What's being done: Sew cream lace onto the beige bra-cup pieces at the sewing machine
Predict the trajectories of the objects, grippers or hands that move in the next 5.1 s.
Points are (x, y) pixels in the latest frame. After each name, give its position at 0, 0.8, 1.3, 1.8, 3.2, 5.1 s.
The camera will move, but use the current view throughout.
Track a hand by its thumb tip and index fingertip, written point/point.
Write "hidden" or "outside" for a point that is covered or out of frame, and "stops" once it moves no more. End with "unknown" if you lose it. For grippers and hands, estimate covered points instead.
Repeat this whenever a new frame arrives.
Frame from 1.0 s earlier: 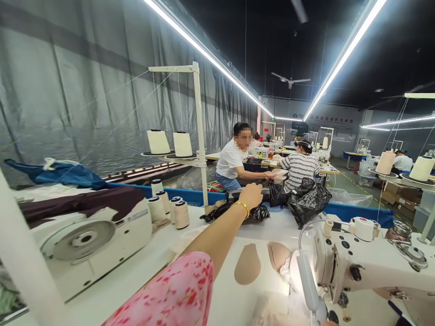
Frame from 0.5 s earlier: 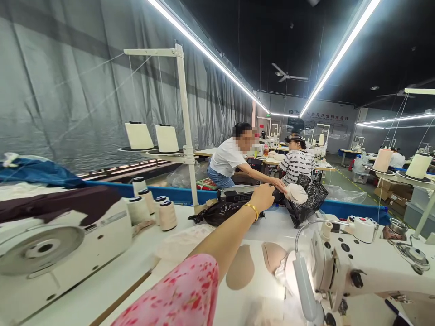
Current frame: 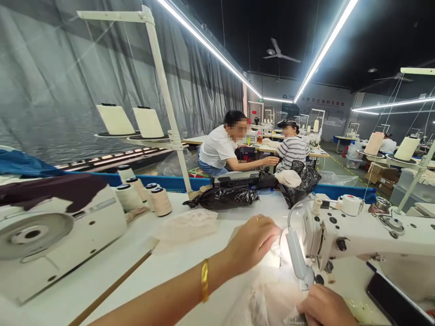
beige bra cup with cream lace: (274, 286) (300, 297) (299, 298) (300, 290) (294, 268) outside
left hand: (273, 233)/(278, 235) (291, 301)/(293, 311) (289, 303)/(299, 309) (292, 301)/(298, 307) (295, 280)/(294, 281) outside

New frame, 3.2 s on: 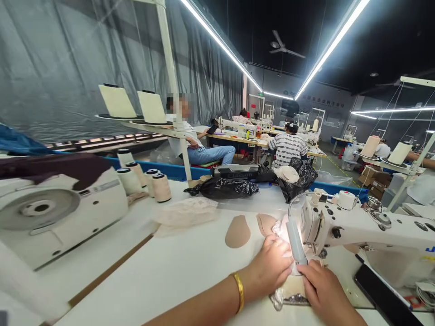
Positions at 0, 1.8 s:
beige bra cup with cream lace: (289, 258) outside
left hand: (289, 269)/(288, 269) outside
right hand: (309, 280)/(297, 275) outside/(308, 300)

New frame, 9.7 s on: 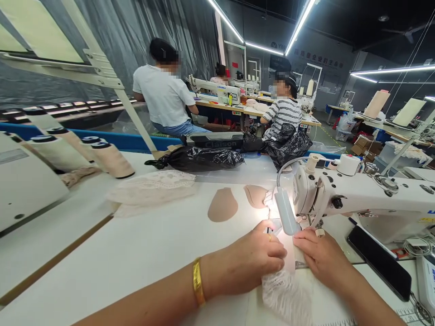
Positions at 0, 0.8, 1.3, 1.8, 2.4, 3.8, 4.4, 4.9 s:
beige bra cup with cream lace: (287, 276) (288, 278) (290, 244) (290, 242) (292, 245) (290, 265) (288, 259) (291, 249)
left hand: (265, 262)/(273, 275) (267, 265)/(272, 278) (285, 243)/(269, 248) unknown
right hand: (307, 247)/(293, 249) (305, 248)/(294, 255) (296, 243)/(297, 249) (299, 233)/(298, 245) (297, 244)/(301, 255) (301, 256)/(294, 261) (302, 264)/(297, 274) (306, 248)/(297, 252)

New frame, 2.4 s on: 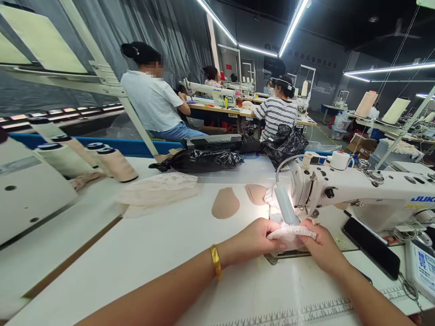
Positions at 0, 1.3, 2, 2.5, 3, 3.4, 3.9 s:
beige bra cup with cream lace: (291, 235) (290, 254) (288, 249) (291, 240) (294, 235) (291, 234) (287, 243)
left hand: (289, 251)/(278, 250) (270, 245)/(271, 255) (262, 242)/(266, 251) (277, 234)/(274, 246) unknown
right hand: (296, 234)/(299, 244) (299, 246)/(293, 251) (300, 252)/(296, 261) (304, 238)/(296, 243) (307, 228)/(302, 225) (308, 230)/(301, 228) (305, 235)/(295, 239)

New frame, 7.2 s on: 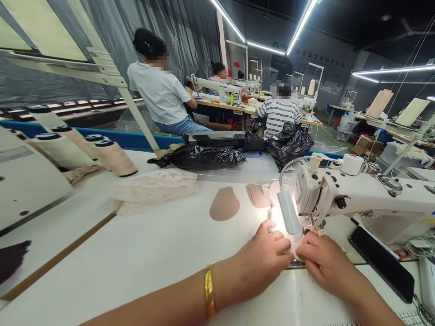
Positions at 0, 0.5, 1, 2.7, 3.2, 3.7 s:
beige bra cup with cream lace: (289, 237) (284, 221) (281, 205) hidden (238, 149) (229, 148)
stack of cream lace and mesh pieces: (156, 189) (156, 189) (156, 189) (156, 189) (151, 187) (145, 184)
left hand: (275, 255)/(282, 262) (277, 240)/(276, 249) (277, 191)/(283, 188) unknown
right hand: (309, 252)/(307, 266) (306, 246)/(293, 246) (304, 243)/(295, 241) (302, 243)/(293, 244) (302, 245)/(293, 243) (302, 248)/(294, 245)

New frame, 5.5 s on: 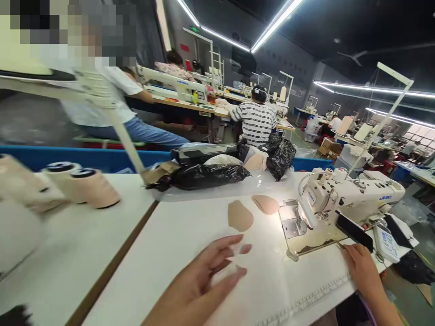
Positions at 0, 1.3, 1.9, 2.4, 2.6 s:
cream lace piece: hidden (289, 266) (302, 286) (300, 307) (300, 307)
sheer mesh piece: hidden outside (284, 302) (283, 315) (276, 268)
left hand: (233, 271)/(232, 240) (250, 260)/(253, 237) (285, 264)/(282, 273) (279, 269)/(272, 282) (263, 235)/(263, 227)
right hand: (346, 248)/(343, 249) (322, 262)/(317, 256) (305, 292)/(303, 264) (315, 288)/(310, 295) (299, 247)/(303, 256)

